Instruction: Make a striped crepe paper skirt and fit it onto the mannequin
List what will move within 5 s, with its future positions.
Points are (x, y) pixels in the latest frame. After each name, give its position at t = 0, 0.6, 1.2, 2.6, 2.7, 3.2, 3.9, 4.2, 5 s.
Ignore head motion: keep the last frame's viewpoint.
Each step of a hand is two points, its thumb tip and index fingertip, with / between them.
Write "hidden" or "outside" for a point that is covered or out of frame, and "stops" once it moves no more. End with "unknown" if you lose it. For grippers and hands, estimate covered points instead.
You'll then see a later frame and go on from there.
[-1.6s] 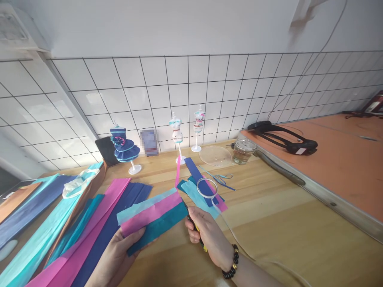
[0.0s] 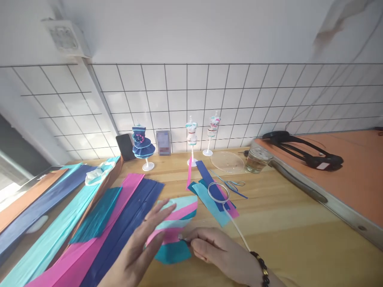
striped crepe paper sheet: (175, 227) (177, 248) (181, 266) (175, 261) (175, 258) (171, 272) (166, 270) (169, 277) (170, 286)
black and yellow thread snips: (188, 242) (187, 261) (194, 274) (203, 256) (203, 254) (203, 249) (205, 245) (209, 252) (202, 257)
left hand: (160, 232)/(170, 210) (166, 247)/(184, 224) (179, 267)/(200, 248) (174, 268)/(181, 237) (173, 268)/(180, 239) (177, 260)/(179, 262) (175, 262)/(176, 265) (176, 256)/(177, 254) (188, 269)/(190, 266)
right hand: (193, 240)/(195, 258) (194, 262)/(181, 269) (207, 273)/outside (198, 266)/(190, 258) (199, 265)/(193, 258) (197, 262)/(191, 251) (199, 254)/(194, 245) (201, 260)/(195, 250) (194, 267)/(196, 266)

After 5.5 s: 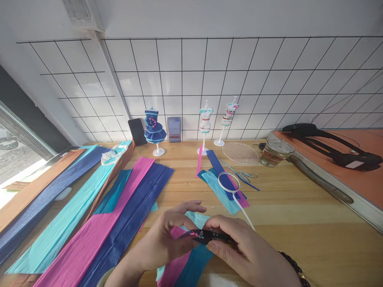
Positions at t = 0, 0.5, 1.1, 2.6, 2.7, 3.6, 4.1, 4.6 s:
striped crepe paper sheet: (184, 260) (185, 259) (185, 258) (182, 256) (184, 254) (170, 242) (145, 238) (145, 234)
black and yellow thread snips: (214, 237) (215, 237) (215, 236) (276, 191) (292, 191) (314, 211) stops
left hand: (202, 244)/(204, 240) (200, 244)/(204, 239) (199, 242)/(203, 237) (188, 228)/(189, 236) (187, 227)/(189, 233) (160, 211)/(162, 222) (127, 201)/(127, 201) (128, 194)/(126, 194)
right hand: (209, 244)/(207, 242) (208, 239)/(208, 243) (209, 237)/(208, 243) (258, 192)/(259, 198) (275, 192)/(274, 197) (238, 213)/(230, 208) (202, 207)/(199, 198) (200, 220)/(199, 210)

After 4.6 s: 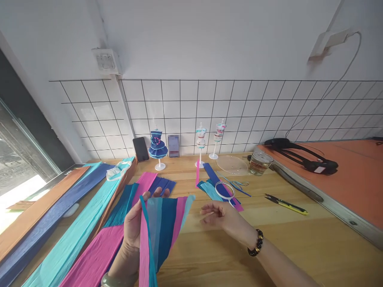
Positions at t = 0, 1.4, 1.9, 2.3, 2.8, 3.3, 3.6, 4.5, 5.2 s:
striped crepe paper sheet: (162, 230) (162, 234) (214, 247) (219, 251) (215, 251) (208, 227) (202, 205) (211, 240) (206, 235)
right hand: (204, 218)/(202, 212) (195, 219)/(193, 221) (231, 212)/(234, 220) (233, 223)/(233, 224) (240, 219)/(242, 230) (238, 201)/(240, 213) (240, 194)/(232, 192) (259, 230)/(244, 231) (242, 235)/(233, 226)

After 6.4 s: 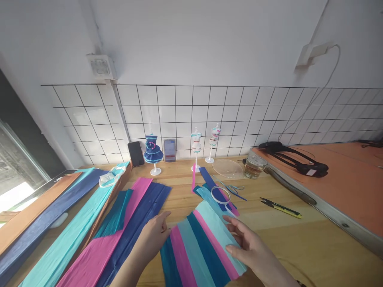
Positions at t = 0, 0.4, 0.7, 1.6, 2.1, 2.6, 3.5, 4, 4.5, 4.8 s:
striped crepe paper sheet: (200, 247) (202, 246) (200, 247) (202, 250) (203, 249) (206, 259) (175, 242) (201, 237) (191, 234) (194, 240)
left hand: (167, 229)/(171, 213) (166, 230)/(169, 213) (161, 234)/(168, 220) (172, 230)/(172, 213) (173, 215)/(171, 203) (180, 238)/(174, 211) (153, 203)/(157, 189) (174, 207)/(176, 209) (165, 203)/(163, 197) (170, 205)/(176, 208)
right hand: (228, 243)/(223, 218) (229, 235)/(226, 215) (226, 237)/(222, 215) (227, 239)/(223, 213) (235, 241)/(233, 216) (234, 266)/(226, 248) (218, 241)/(213, 244) (218, 232)/(219, 235) unknown

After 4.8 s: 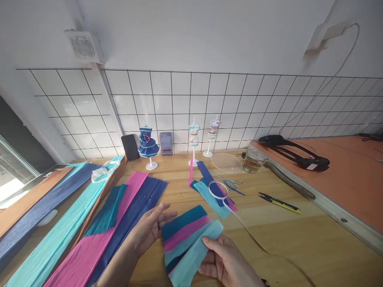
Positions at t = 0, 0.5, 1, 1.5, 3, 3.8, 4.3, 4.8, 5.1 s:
striped crepe paper sheet: (189, 242) (192, 243) (193, 249) (193, 252) (179, 252) (175, 256) (181, 258) (191, 227) (187, 232)
left hand: (164, 203)/(171, 205) (171, 210)/(169, 212) (172, 217)/(170, 210) (171, 219)/(171, 205) (166, 209)/(167, 213) (169, 214)/(171, 219) (170, 211)/(176, 222) unknown
right hand: (201, 235)/(199, 241) (217, 242)/(213, 254) (224, 251)/(224, 260) (202, 222)/(203, 227) (198, 225)/(195, 227) (202, 212)/(184, 221) (191, 221)/(197, 240) (211, 195)/(200, 201) (210, 196)/(206, 210)

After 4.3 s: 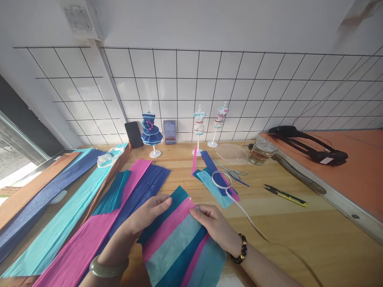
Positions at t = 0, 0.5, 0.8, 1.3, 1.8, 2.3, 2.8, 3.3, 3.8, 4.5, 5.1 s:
striped crepe paper sheet: (181, 241) (192, 213) (188, 218) (167, 198) (169, 199) (170, 202) (173, 205) (178, 209) (184, 214) stops
black and yellow thread snips: (285, 195) (285, 195) (285, 195) (285, 195) (280, 193) (287, 194) (236, 222) (231, 223) (229, 225) stops
right hand: (192, 208)/(198, 226) (214, 184)/(203, 189) (213, 185)/(208, 198) (213, 202)/(209, 203) (279, 199)/(280, 193) (298, 203)/(285, 199) (237, 210)/(226, 218) (231, 209)/(220, 221) (229, 210)/(221, 229) (232, 211)/(228, 234) (229, 215)/(229, 235)

